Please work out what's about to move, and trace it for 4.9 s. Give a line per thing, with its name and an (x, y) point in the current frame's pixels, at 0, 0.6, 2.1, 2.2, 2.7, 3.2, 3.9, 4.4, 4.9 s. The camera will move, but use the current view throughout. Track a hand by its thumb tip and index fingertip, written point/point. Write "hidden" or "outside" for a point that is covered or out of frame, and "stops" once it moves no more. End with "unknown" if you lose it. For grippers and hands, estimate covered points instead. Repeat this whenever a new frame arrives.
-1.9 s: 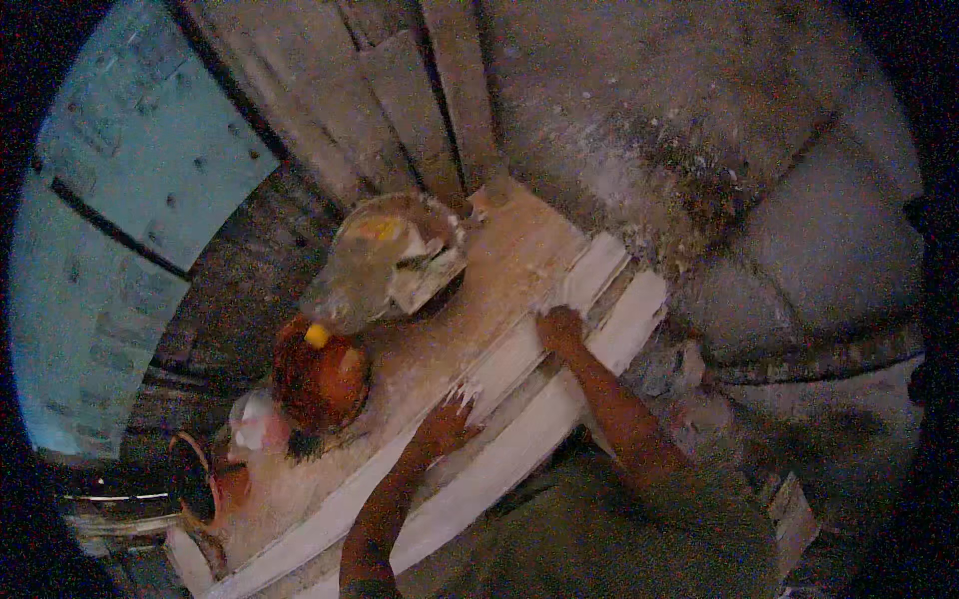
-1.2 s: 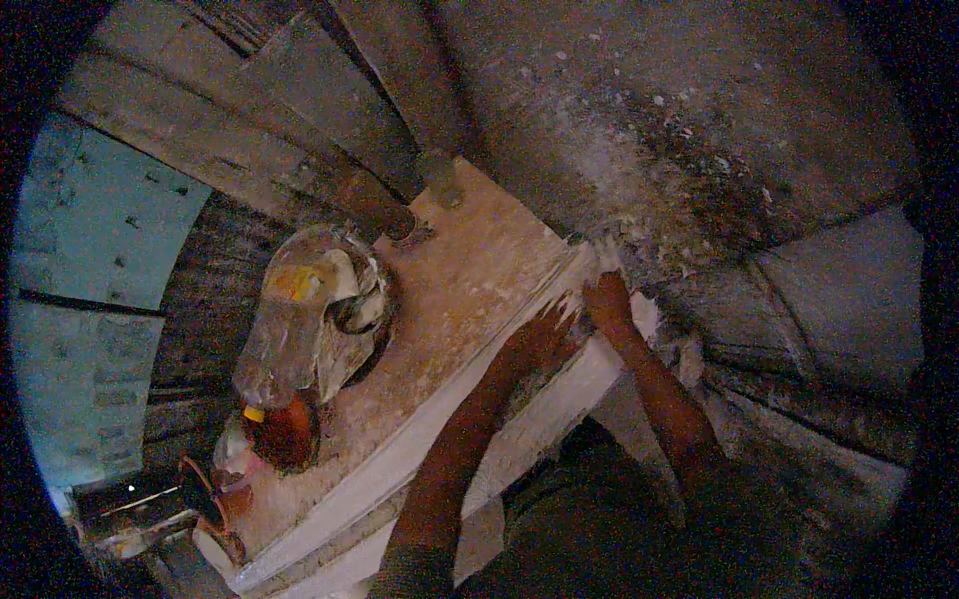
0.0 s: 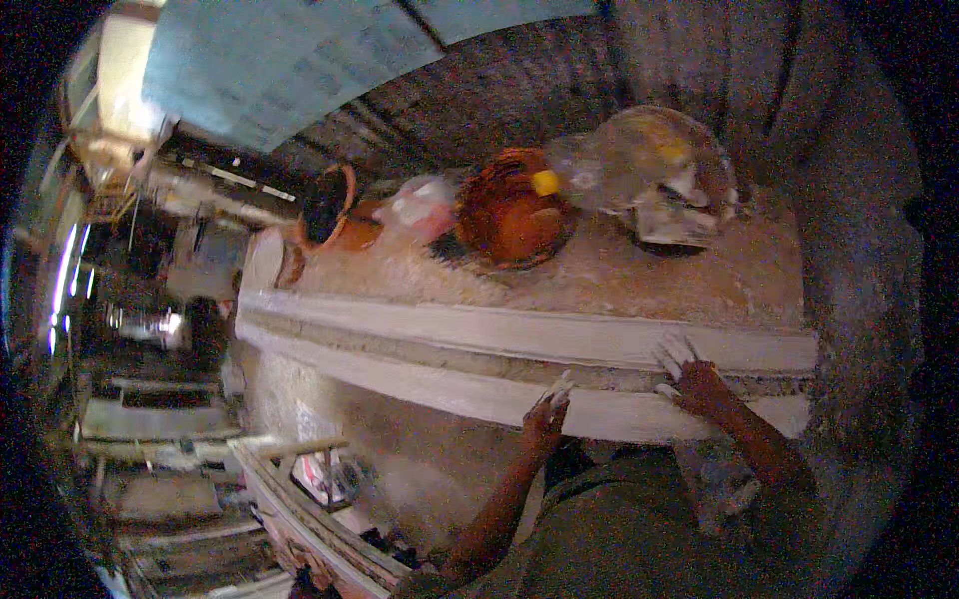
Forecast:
left hand: (560, 405)/(555, 394) (372, 453)/(367, 440) (273, 353)/(273, 346) (264, 355)/(266, 348) (251, 381)/(250, 376) (257, 372)/(258, 367) (273, 327)/(274, 312) (275, 319)/(279, 306) (288, 318)/(298, 310)
right hand: (664, 401)/(679, 385) (422, 359)/(439, 339) (281, 321)/(297, 309) (273, 318)/(288, 307) (236, 313)/(243, 301) (265, 320)/(277, 309) (360, 329)/(380, 324) (302, 317)/(315, 320) (330, 295)/(348, 304)

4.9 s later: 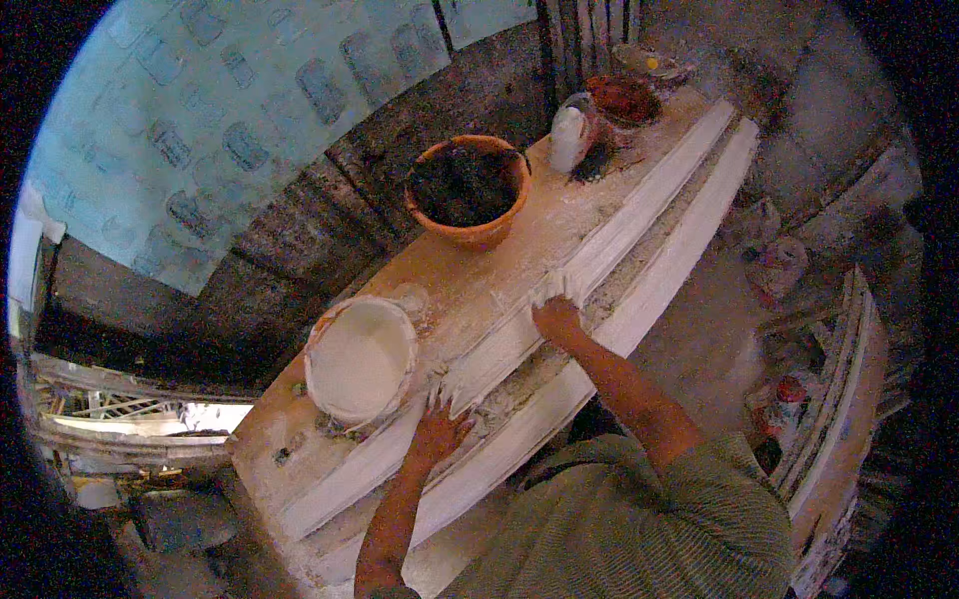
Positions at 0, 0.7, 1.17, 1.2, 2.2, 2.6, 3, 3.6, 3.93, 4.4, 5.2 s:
left hand: (472, 424)/(470, 407) (578, 307)/(573, 294) (600, 284)/(591, 268) (594, 291)/(585, 275) (653, 225)/(645, 213) (608, 288)/(596, 271) (612, 280)/(605, 265) (672, 201)/(665, 191) (675, 195)/(665, 189) (677, 184)/(670, 176) (700, 135)/(693, 127)
right hand: (530, 310)/(549, 309) (653, 249)/(654, 245) (619, 254)/(621, 242) (618, 257)/(623, 251) (660, 212)/(668, 213) (622, 261)/(627, 257) (613, 231)/(623, 235) (672, 160)/(677, 166) (679, 165)/(683, 171) (674, 144)/(679, 149) (710, 145)/(712, 147)

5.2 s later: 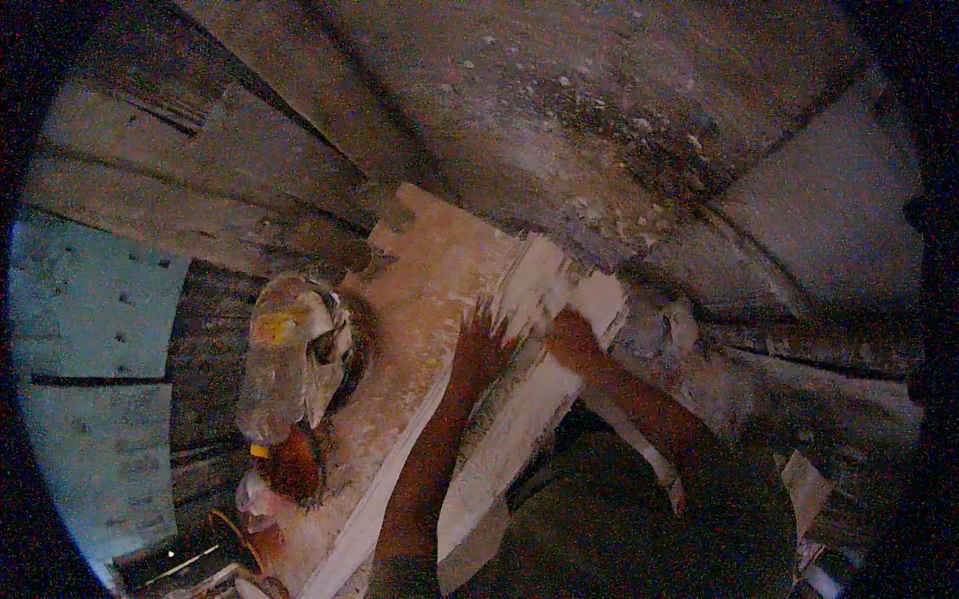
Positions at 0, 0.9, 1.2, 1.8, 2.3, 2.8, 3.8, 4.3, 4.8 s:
left hand: (513, 344)/(508, 316) (444, 512)/(422, 500) (429, 515)/(408, 503) (447, 518)/(429, 511) (443, 509)/(420, 501) (434, 518)/(414, 508) (440, 479)/(423, 464) (451, 476)/(432, 460) (474, 553)/(454, 545)
right hand: (545, 342)/(552, 336) (517, 397)/(528, 390) (516, 382)/(523, 372) (602, 217)/(614, 204) (538, 286)/(554, 270) (507, 326)/(522, 315) (495, 332)/(507, 317) (562, 232)/(573, 237) (545, 270)/(559, 270)

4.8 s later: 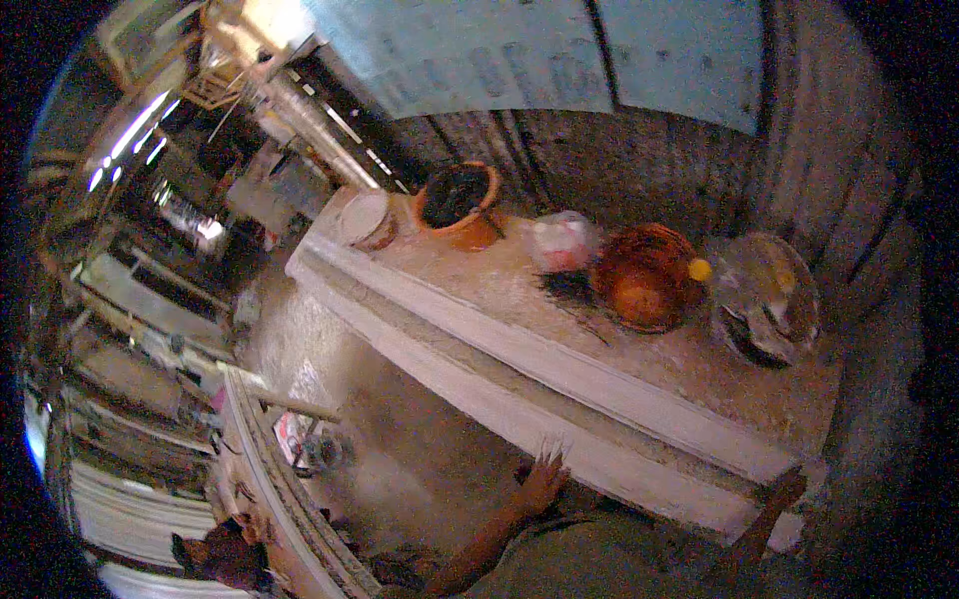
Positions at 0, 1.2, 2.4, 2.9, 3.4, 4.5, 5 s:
left hand: (565, 470)/(562, 447) (309, 361)/(307, 350) (266, 284)/(271, 285) (278, 262)/(285, 259) (278, 257)/(287, 253) (297, 269)/(306, 265) (290, 271)/(301, 268)
right hand: (806, 441)/(804, 452) (350, 341)/(367, 334) (311, 306)/(319, 305) (297, 264)/(304, 265) (300, 271)/(303, 273) (288, 279)/(291, 285) (290, 270)/(293, 278)

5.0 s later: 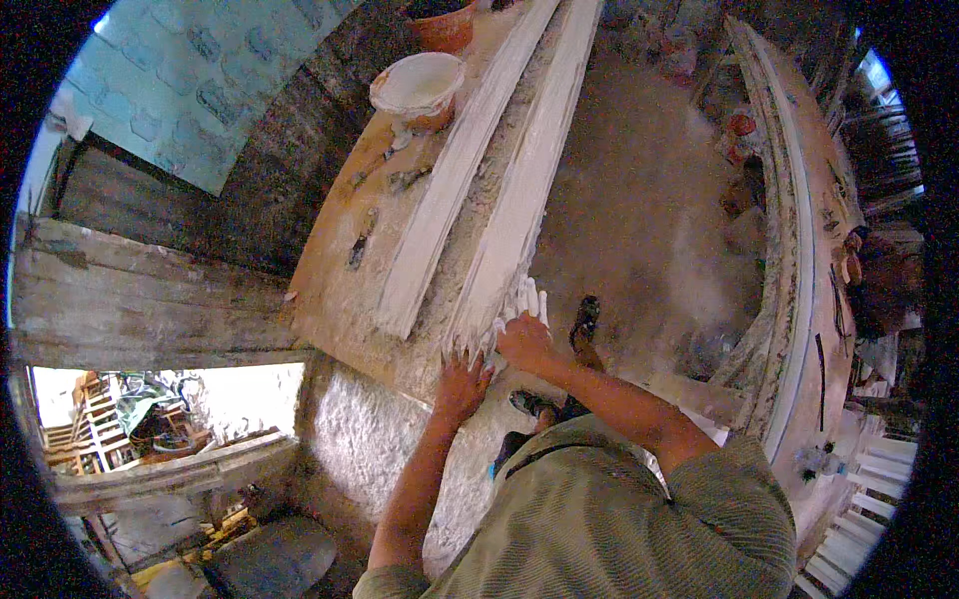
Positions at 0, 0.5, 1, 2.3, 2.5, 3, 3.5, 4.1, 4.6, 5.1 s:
left hand: (490, 369)/(479, 349) (511, 318)/(502, 300) (548, 209)/(534, 198) (578, 101)/(565, 98) (579, 117)/(560, 112) (572, 238)/(548, 228) (515, 348)/(489, 333) (553, 218)/(529, 205) (570, 143)/(550, 139) (570, 130)/(548, 126)
right hand: (496, 343)/(511, 339) (511, 273)/(525, 273) (555, 125)/(561, 138) (579, 92)/(583, 94) (574, 92)/(580, 92) (552, 200)/(562, 189) (505, 317)/(493, 285) (534, 168)/(549, 170) (563, 110)/(572, 112) (566, 89)/(571, 89)

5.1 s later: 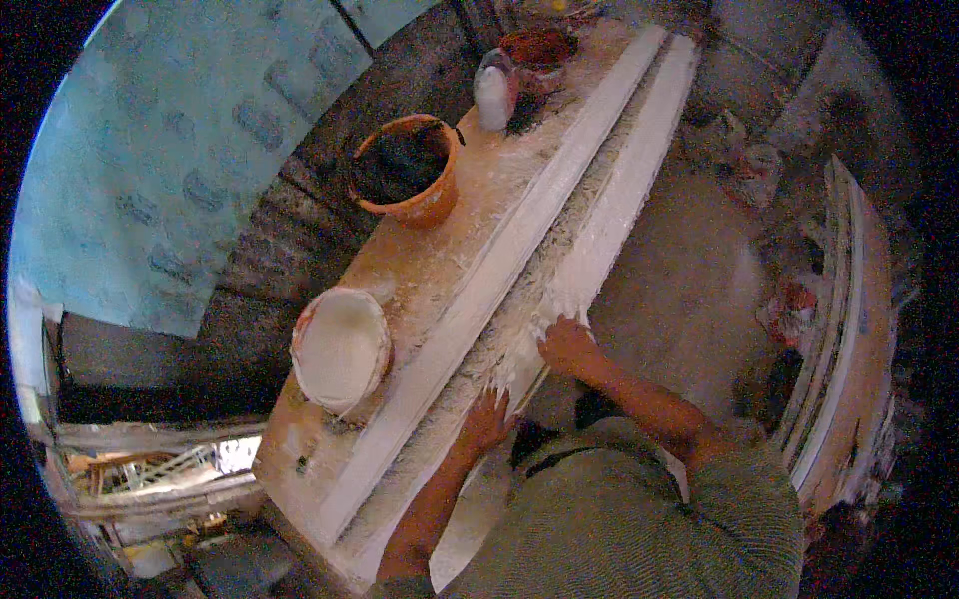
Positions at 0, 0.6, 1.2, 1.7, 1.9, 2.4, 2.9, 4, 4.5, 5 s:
left hand: (517, 416)/(500, 391) (545, 353)/(518, 337) (583, 355)/(565, 333) (518, 429)/(498, 408) (534, 404)/(518, 381) (542, 390)/(528, 362) (580, 331)/(562, 309) (609, 295)/(593, 275) (576, 350)/(557, 332) (594, 304)/(578, 285)
right hand: (537, 350)/(550, 340) (537, 316)/(537, 298) (588, 292)/(602, 283) (523, 380)/(538, 365) (531, 350)/(549, 342) (530, 354)/(548, 349) (578, 280)/(594, 269) (600, 244)/(607, 242) (592, 271)/(605, 270) (612, 295)/(617, 284)

